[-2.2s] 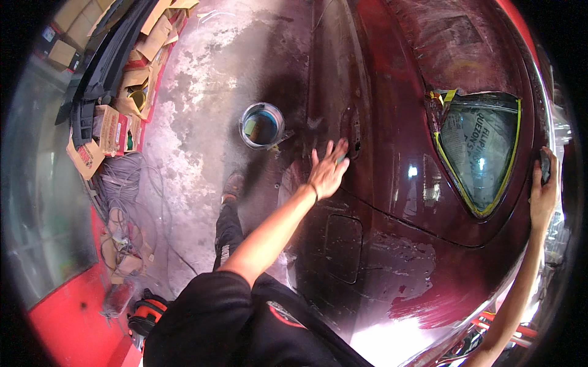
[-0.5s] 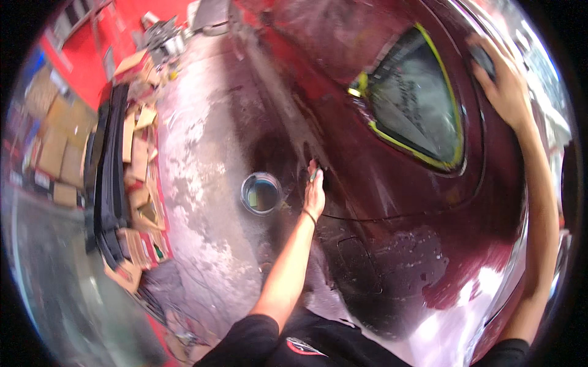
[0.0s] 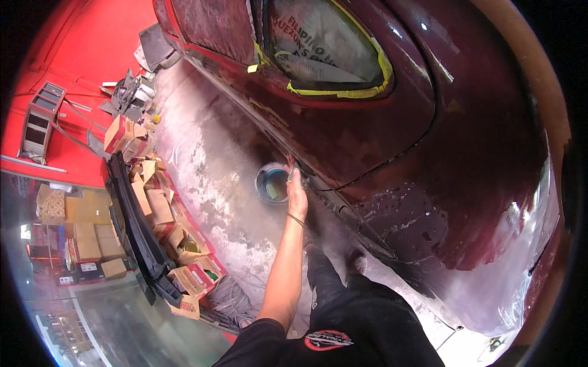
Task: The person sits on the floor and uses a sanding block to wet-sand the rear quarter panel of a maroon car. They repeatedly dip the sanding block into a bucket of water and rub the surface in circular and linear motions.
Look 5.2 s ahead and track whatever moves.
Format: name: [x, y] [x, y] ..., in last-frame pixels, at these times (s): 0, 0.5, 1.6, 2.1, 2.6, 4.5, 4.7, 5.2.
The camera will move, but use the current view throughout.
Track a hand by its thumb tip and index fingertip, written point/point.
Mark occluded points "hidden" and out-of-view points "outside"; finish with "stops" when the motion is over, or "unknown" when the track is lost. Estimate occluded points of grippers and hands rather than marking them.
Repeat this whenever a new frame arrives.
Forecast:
grey-green sanding block: [291, 176] [305, 164] [284, 140] [301, 147] hidden [143, 160] [173, 138] [212, 104]
crumpled grey rag: hidden hidden hidden hidden hidden [148, 170] [145, 159] [169, 86]
left hand: [282, 158]/[279, 152] [302, 160]/[295, 150] [292, 142]/[279, 128] [309, 152]/[298, 136] [286, 213]/[292, 209] [143, 169]/[151, 165] [143, 152]/[153, 148] [169, 95]/[176, 88]

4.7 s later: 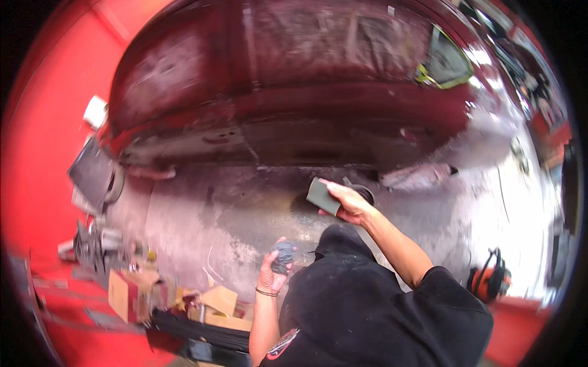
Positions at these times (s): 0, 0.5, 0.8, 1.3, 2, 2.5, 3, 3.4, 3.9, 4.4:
grey-green sanding block: [323, 196] [350, 137] [361, 108] [364, 95] [353, 93] hidden hidden hidden hidden [403, 108]
crumpled grey rag: [283, 258] [302, 133] [368, 77] [357, 69] [282, 96] [274, 98] [272, 93] [270, 92] [267, 89] [347, 97]
left hand: [277, 250]/[280, 239] [315, 140]/[312, 132] [379, 82]/[371, 86] [370, 69]/[365, 74] [290, 99]/[293, 91] [281, 98]/[283, 93] [281, 94]/[282, 89] [280, 92]/[281, 88] [278, 88]/[278, 87] [353, 103]/[357, 93]
right hand: [331, 187]/[320, 184] [410, 122]/[418, 114] [351, 113]/[364, 103] [347, 100]/[361, 91] [339, 100]/[350, 92] [311, 109]/[310, 96] [323, 108]/[323, 96] [386, 105]/[390, 93] [386, 106]/[389, 92] [389, 108]/[402, 102]

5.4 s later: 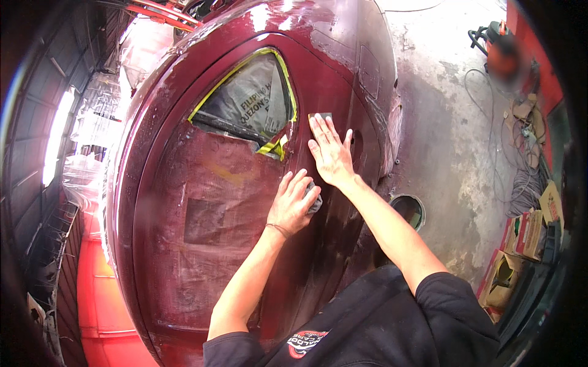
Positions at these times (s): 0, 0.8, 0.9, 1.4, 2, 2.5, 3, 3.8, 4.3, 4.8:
grey-green sanding block: [321, 125] [324, 90] [325, 86] [326, 67] [319, 118] [315, 135] [320, 108] hidden hidden [315, 118]
right hand: [310, 137]/[312, 114] [266, 54]/[275, 38] [290, 69]/[300, 53] [311, 74]/[321, 58] [307, 140]/[310, 115] [312, 153]/[308, 128] [317, 127]/[312, 104] [290, 63]/[298, 46] [285, 62]/[295, 45] [312, 138]/[311, 114]

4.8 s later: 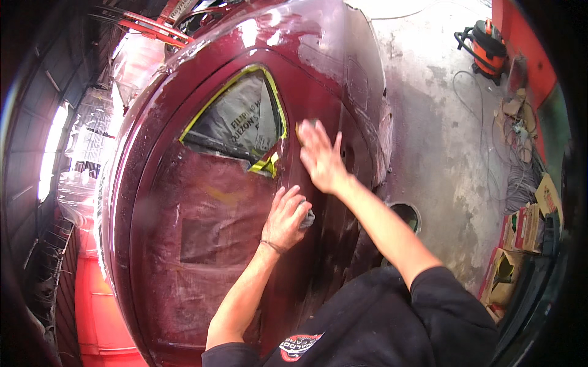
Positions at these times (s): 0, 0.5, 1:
grey-green sanding block: [308, 130] [305, 165] [312, 156]
right hand: [305, 151]/[303, 127] [307, 190]/[297, 168] [310, 175]/[309, 150]

